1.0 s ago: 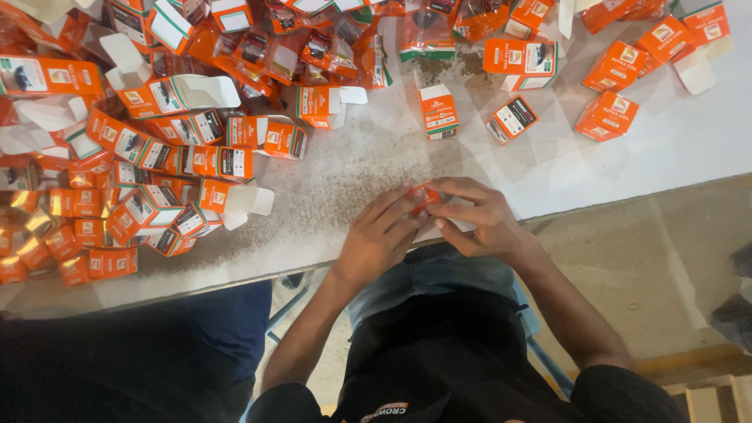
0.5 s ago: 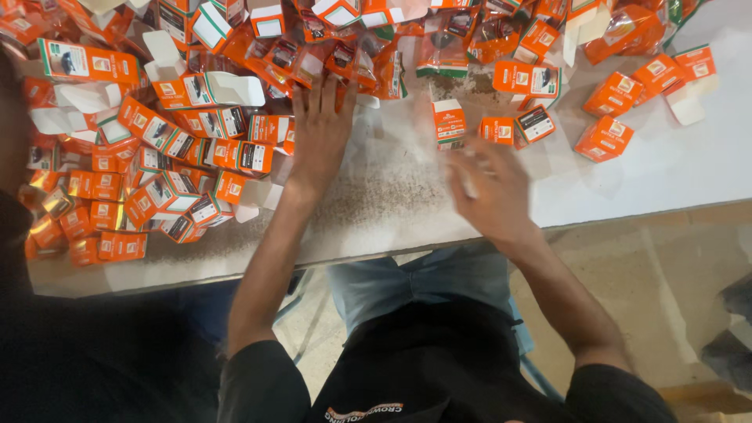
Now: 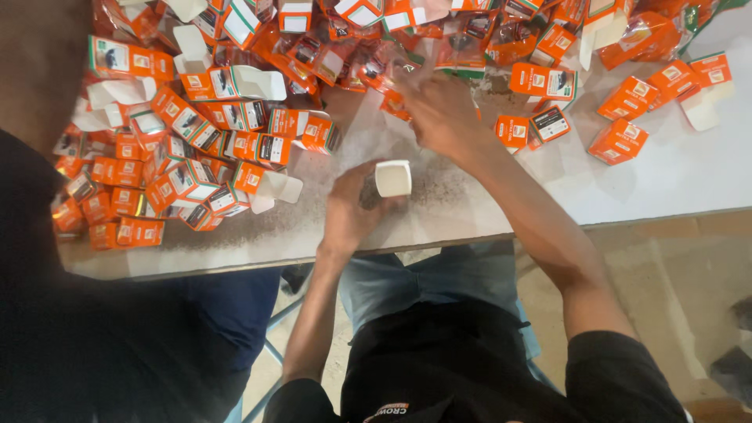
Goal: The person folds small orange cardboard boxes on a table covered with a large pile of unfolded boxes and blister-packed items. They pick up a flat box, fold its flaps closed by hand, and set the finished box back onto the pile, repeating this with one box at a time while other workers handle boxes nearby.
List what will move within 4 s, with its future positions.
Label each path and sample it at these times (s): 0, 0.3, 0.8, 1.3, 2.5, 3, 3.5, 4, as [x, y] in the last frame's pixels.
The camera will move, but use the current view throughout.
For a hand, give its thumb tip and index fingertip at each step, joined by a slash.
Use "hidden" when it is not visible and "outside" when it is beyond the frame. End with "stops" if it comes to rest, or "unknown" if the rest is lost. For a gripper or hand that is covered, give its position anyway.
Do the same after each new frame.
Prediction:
small orange cardboard box: [390, 181] [427, 196] [438, 209] [430, 195] [431, 186] [431, 203] stops
orange plastic packet: [389, 89] [460, 185] [447, 211] [436, 189] hidden hidden hidden hidden
left hand: [401, 200]/[378, 163] [434, 219]/[423, 183] [435, 230]/[433, 189] [439, 220]/[425, 183] [423, 211]/[428, 183] [424, 217]/[423, 208] [426, 225]/[422, 217] [427, 229]/[423, 220]
right hand: [416, 113]/[397, 60] [479, 195]/[487, 165] [452, 255]/[443, 214] [438, 203]/[438, 186] [436, 213]/[435, 183] [443, 218]/[451, 216] [438, 220]/[437, 203] [442, 226]/[437, 214]

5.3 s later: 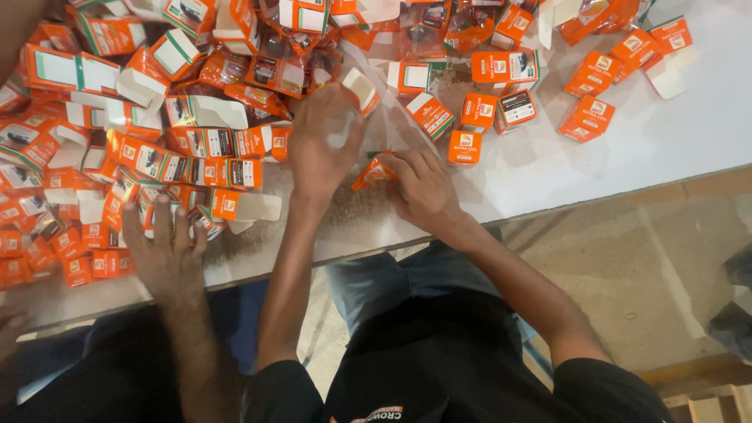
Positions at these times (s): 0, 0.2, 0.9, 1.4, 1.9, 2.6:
orange plastic packet: [375, 173] [385, 174] [410, 240] [425, 201] [444, 196] [444, 169]
small orange cardboard box: [360, 92] [365, 75] [390, 125] [408, 160] [412, 164] [419, 174]
left hand: [355, 124]/[337, 99] [379, 102]/[342, 58] unknown
right hand: [388, 184]/[385, 157] [391, 183]/[398, 153] [416, 228]/[414, 229] [427, 215]/[449, 177] [460, 198]/[472, 191] [443, 198]/[453, 173]

